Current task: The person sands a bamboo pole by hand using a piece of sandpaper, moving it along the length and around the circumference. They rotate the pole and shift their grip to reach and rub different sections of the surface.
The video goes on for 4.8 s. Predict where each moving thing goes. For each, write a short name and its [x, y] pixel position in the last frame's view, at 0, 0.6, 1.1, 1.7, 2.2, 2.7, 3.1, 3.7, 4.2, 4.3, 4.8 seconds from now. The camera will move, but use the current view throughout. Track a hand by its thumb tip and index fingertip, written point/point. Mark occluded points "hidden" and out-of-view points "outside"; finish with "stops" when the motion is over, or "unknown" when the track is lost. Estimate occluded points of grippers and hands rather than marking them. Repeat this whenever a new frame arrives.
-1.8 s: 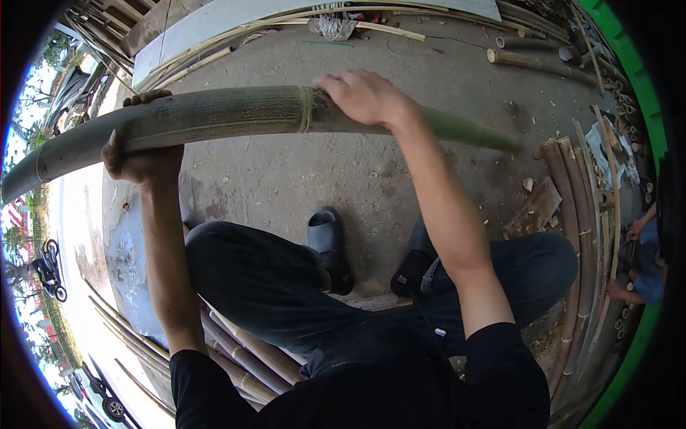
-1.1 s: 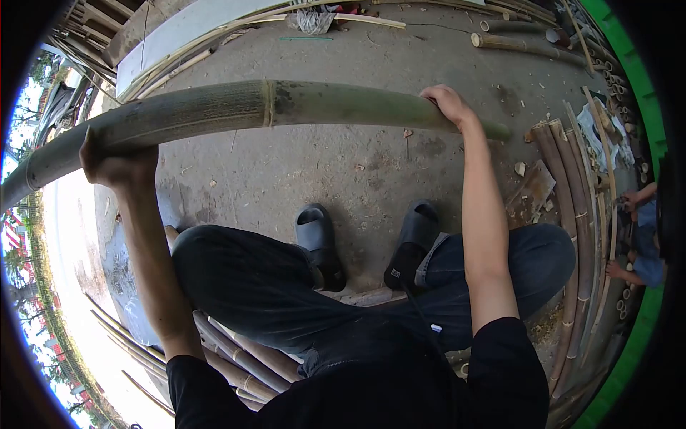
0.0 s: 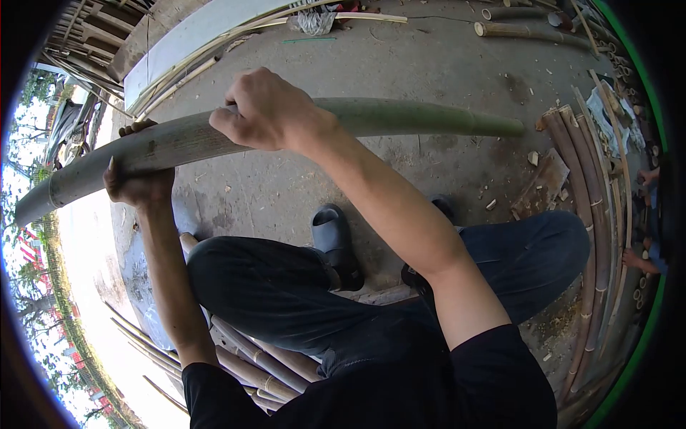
piece of sandpaper: [257, 120] [363, 107] [460, 117] [305, 123] [350, 113] [485, 126] [310, 122] [460, 121] [251, 122] [347, 113] [243, 118]
left hand: [109, 171]/[124, 130] [102, 175]/[120, 126] [110, 174]/[126, 132] [108, 174]/[123, 132] [103, 173]/[116, 125] [111, 169]/[126, 127] [110, 158]/[127, 119] [126, 145]/[137, 124] [138, 139]/[149, 131] [143, 138]/[153, 132] [134, 136]/[142, 127]
right hand: [227, 108]/[255, 117] [343, 99]/[333, 92] [449, 99]/[445, 108] [284, 98]/[300, 116] [319, 95]/[325, 107] [474, 107]/[477, 113] [297, 91]/[317, 114] [453, 104]/[454, 107] [242, 132]/[248, 112] [344, 115]/[346, 102] [230, 113]/[247, 113]

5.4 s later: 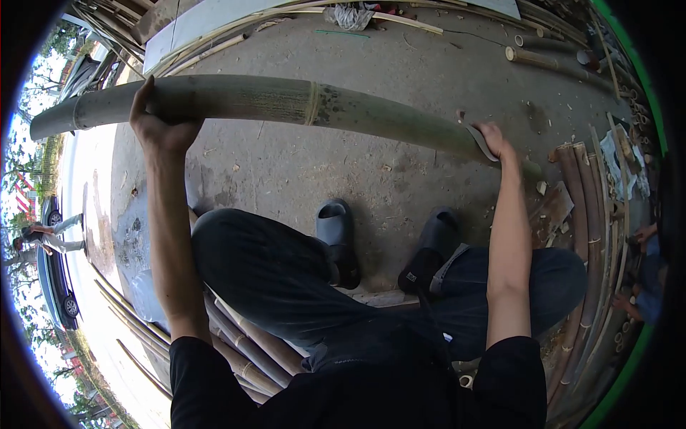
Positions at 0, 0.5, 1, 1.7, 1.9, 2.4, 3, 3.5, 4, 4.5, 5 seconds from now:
long green bamboo pole: [313, 103] [319, 93] [314, 78] [299, 101] [303, 97] [306, 104] [307, 99] [306, 102] [306, 99] [307, 100] [297, 104]
piece of sandpaper: [482, 142] [320, 104] [391, 85] [474, 124] [477, 121] [394, 102] [340, 104] [458, 121] [374, 113] [377, 99] [305, 97]
left hand: [147, 81]/[166, 70] [119, 93]/[143, 56] [111, 95]/[149, 49] [131, 110]/[157, 85] [122, 110]/[152, 78] [126, 117]/[154, 88] [127, 108]/[155, 82] [133, 112]/[160, 90] [128, 107]/[157, 81] [127, 106]/[154, 81] [126, 114]/[154, 85]
right hand: [473, 126]/[470, 127] [344, 75]/[322, 52] [412, 60]/[422, 58] [464, 103]/[463, 109] [477, 100]/[468, 114] [372, 87]/[377, 100] [331, 83]/[332, 85] [449, 109]/[446, 107] [371, 111]/[349, 79] [373, 102]/[362, 82] [298, 102]/[303, 71]

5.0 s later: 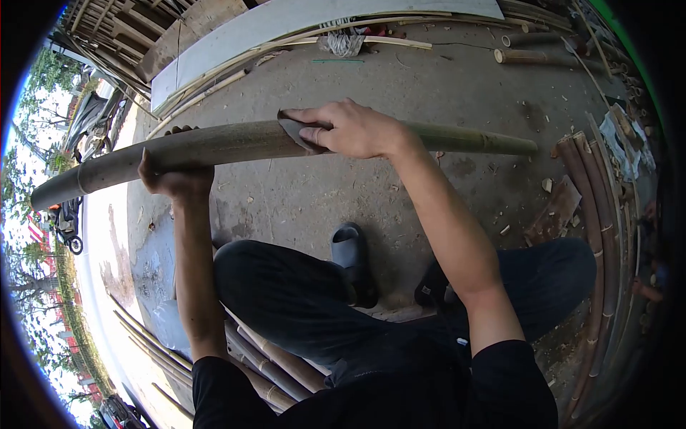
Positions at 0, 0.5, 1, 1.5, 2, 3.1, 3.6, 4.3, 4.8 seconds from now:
piece of sandpaper: [305, 132] [316, 132] [313, 135] [422, 136] [297, 134] [342, 155] [378, 131] [387, 131] [479, 138]
left hand: [144, 156]/[167, 128] [142, 158]/[167, 129] [145, 151]/[166, 128] [159, 149]/[176, 134] [144, 153]/[167, 129] [160, 145]/[177, 135] [145, 152]/[162, 131] [146, 153]/[165, 128] [155, 156]/[172, 135]
right hand: [300, 139]/[301, 108] [307, 127]/[335, 113] [297, 139]/[306, 109] [408, 124]/[411, 124] [239, 138]/[263, 129] [321, 161]/[324, 129] [335, 123]/[333, 122] [360, 120]/[370, 134] [475, 123]/[465, 128]

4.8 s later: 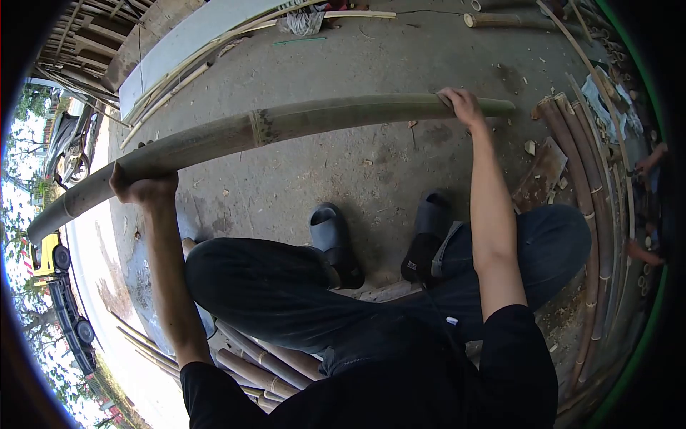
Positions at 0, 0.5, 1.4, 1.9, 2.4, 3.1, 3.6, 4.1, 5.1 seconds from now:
long green bamboo pole: [256, 128] [253, 134] [247, 136] [256, 127] [262, 126] [270, 127] [263, 129] [265, 131] [271, 127]
piece of sandpaper: [451, 103] [275, 121] [249, 133] [440, 103] [337, 104] [326, 118] [276, 123] [284, 116] [324, 113]
left hand: [116, 167]/[131, 144] [117, 169]/[133, 151] [125, 164]/[142, 150] [124, 155]/[138, 144] [109, 172]/[126, 144] [127, 155]/[141, 143] [127, 153]/[143, 140] [123, 157]/[139, 142] [121, 159]/[137, 143]
right hand: [445, 88]/[436, 94] [230, 134]/[238, 120] [197, 170]/[195, 138] [422, 84]/[421, 87] [304, 95]/[313, 100] [282, 142]/[275, 109] [227, 158]/[209, 128] [232, 129]/[232, 113] [284, 106]/[293, 105]

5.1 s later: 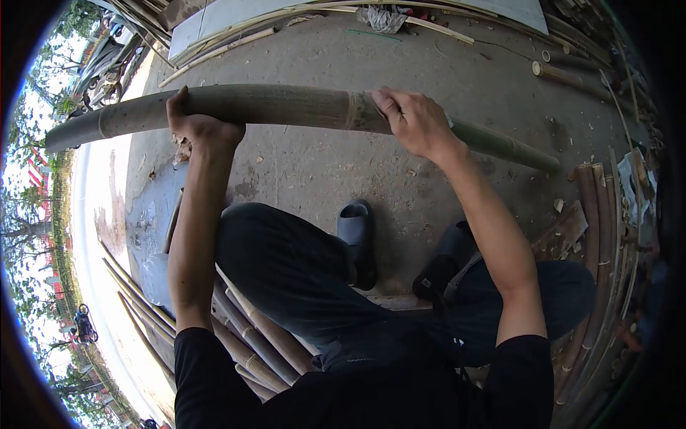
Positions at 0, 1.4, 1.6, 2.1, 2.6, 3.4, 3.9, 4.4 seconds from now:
long green bamboo pole: [352, 110] [346, 78] [317, 90] [293, 95] [318, 94] [325, 96] [323, 96] [329, 98]
piece of sandpaper: [409, 116] [405, 77] [401, 87] [325, 87] [516, 131] [481, 121] [410, 154] [482, 125]
left hand: [181, 89]/[200, 79] [110, 117]/[122, 58] [125, 97]/[142, 80] [128, 121]/[148, 89] [129, 119]/[147, 85] [126, 124]/[143, 88] [127, 122]/[146, 89] [118, 144]/[134, 99]
right hand: [377, 95]/[379, 97] [336, 74]/[342, 44] [336, 94]/[343, 57] [262, 106]/[273, 83] [508, 120]/[504, 108] [507, 104]/[487, 95] [412, 145]/[412, 142] [494, 109]/[482, 109]

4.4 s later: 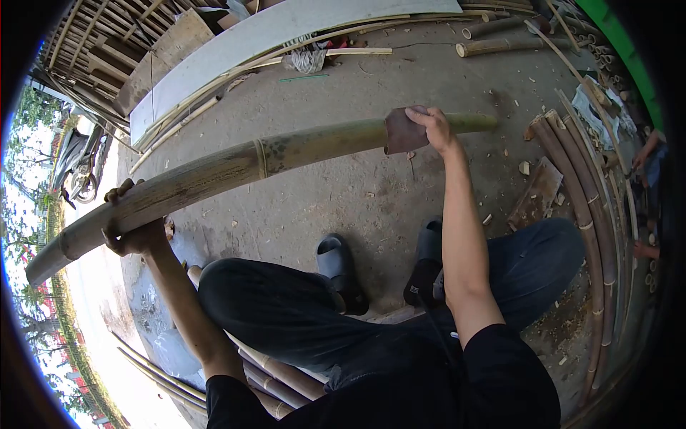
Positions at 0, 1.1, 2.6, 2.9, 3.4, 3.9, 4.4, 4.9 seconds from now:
piece of sandpaper: [405, 130] [444, 120] [427, 119] [428, 118] [444, 115] [434, 117] [438, 117] [444, 117]
left hand: [106, 235]/[109, 197] [108, 207]/[119, 180] [120, 199]/[130, 186] [119, 198]/[129, 185] unknown
right hand: [410, 110]/[401, 114] [443, 117]/[438, 106] [422, 129]/[417, 110] [421, 126]/[414, 107] [440, 105]/[432, 93] [429, 121]/[421, 104] [428, 106]/[416, 99] [439, 108]/[428, 102]

